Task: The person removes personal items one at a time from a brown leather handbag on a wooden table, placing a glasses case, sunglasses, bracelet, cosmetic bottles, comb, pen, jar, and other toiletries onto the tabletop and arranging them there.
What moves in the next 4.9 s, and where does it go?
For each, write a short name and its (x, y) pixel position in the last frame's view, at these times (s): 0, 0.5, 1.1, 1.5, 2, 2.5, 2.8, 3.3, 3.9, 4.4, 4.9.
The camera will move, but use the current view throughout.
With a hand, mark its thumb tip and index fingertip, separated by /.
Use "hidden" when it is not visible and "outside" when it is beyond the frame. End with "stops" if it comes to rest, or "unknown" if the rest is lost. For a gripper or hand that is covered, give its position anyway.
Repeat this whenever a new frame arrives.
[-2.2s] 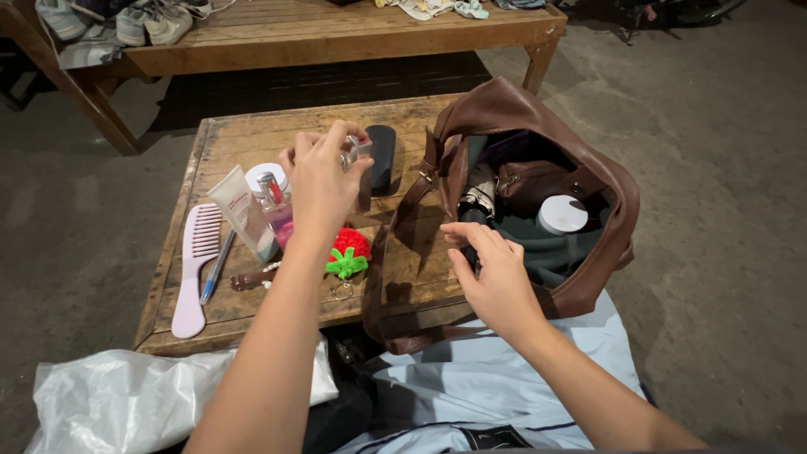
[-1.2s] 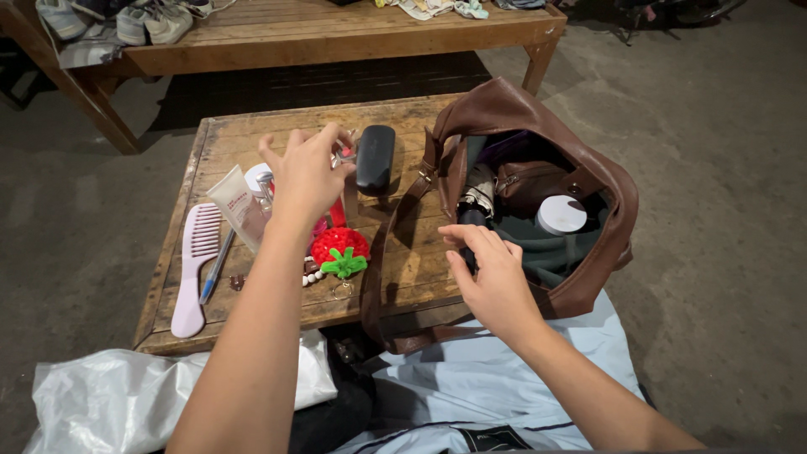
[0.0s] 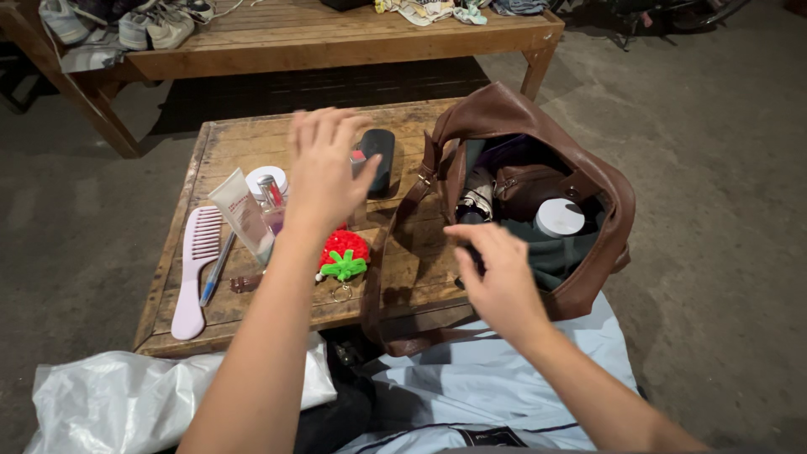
slim silver lip gloss box: (358, 179) (358, 179) (384, 195) (373, 202) (383, 176) (363, 187) (360, 193) (357, 198) stops
left hand: (377, 159)/(364, 120) (505, 243)/(506, 222) (423, 189)/(423, 158) (411, 204)/(419, 170) (380, 162)/(380, 135) (357, 163)/(355, 149) (357, 165)/(352, 145) (353, 168)/(350, 157) (355, 180)/(348, 155) (355, 182)/(349, 144) (347, 178)/(343, 158)
right hand: (458, 252)/(451, 232) (542, 209)/(562, 191) (546, 231)/(564, 197) (544, 233)/(563, 202) (542, 232)/(561, 202) (540, 234)/(560, 203) stops

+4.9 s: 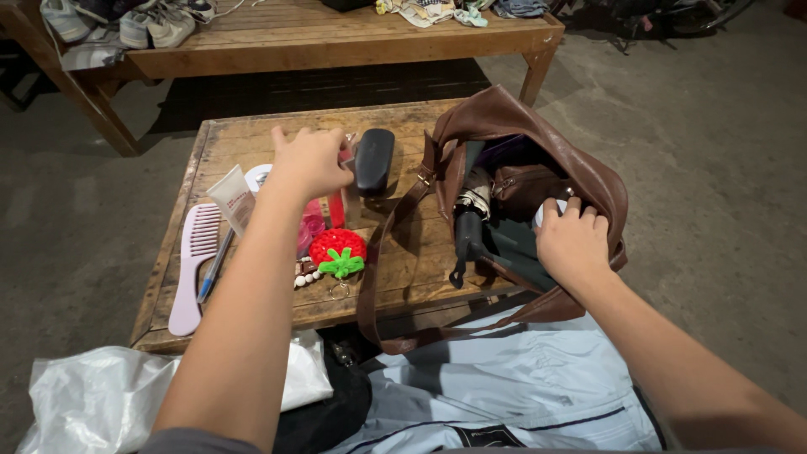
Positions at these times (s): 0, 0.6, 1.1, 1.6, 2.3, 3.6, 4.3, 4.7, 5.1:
slim silver lip gloss box: (351, 194) (352, 191) (395, 198) (414, 179) (390, 188) (351, 208) (349, 223) stops
small jar with white lid: (550, 214) (550, 215) (551, 215) (552, 215) (553, 214) (553, 217) (480, 212) (420, 232) (334, 259)
left hand: (345, 177)/(341, 157) (353, 180)/(340, 143) (366, 173)/(351, 134) (398, 200)/(403, 190) (391, 215)/(390, 198) (382, 233)/(374, 226) (466, 245)/(456, 191) (426, 254)/(417, 198) (358, 287)/(334, 229)
right hand: (539, 232)/(555, 209) (540, 233)/(555, 207) (538, 232)/(556, 208) (540, 232)/(556, 206) (541, 231)/(557, 208) (541, 235)/(558, 207) (467, 230)/(498, 164) (418, 256)/(440, 170) (394, 263)/(393, 202)

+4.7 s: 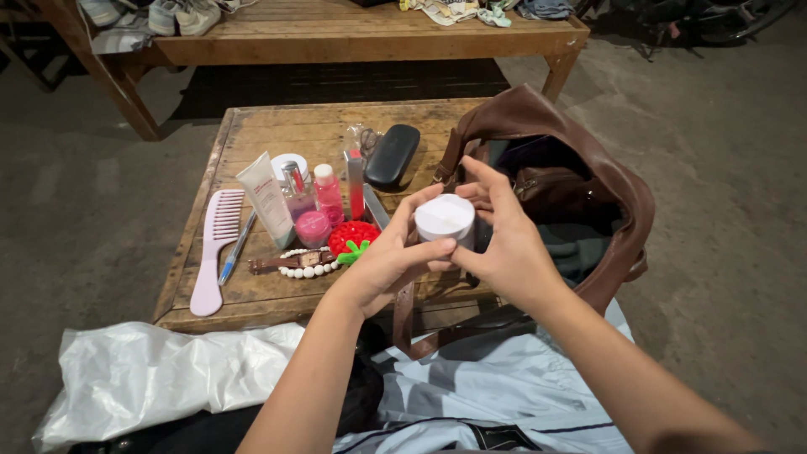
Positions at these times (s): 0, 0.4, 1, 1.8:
small jar with white lid: (445, 223) (359, 245) (209, 243) (264, 149)
left hand: (451, 244)/(443, 190) (381, 273)/(358, 215) (223, 256)/(213, 217) (281, 166)/(261, 135)
right hand: (442, 246)/(470, 162) (418, 251)/(421, 191) (398, 254)/(394, 202) (408, 257)/(405, 208)

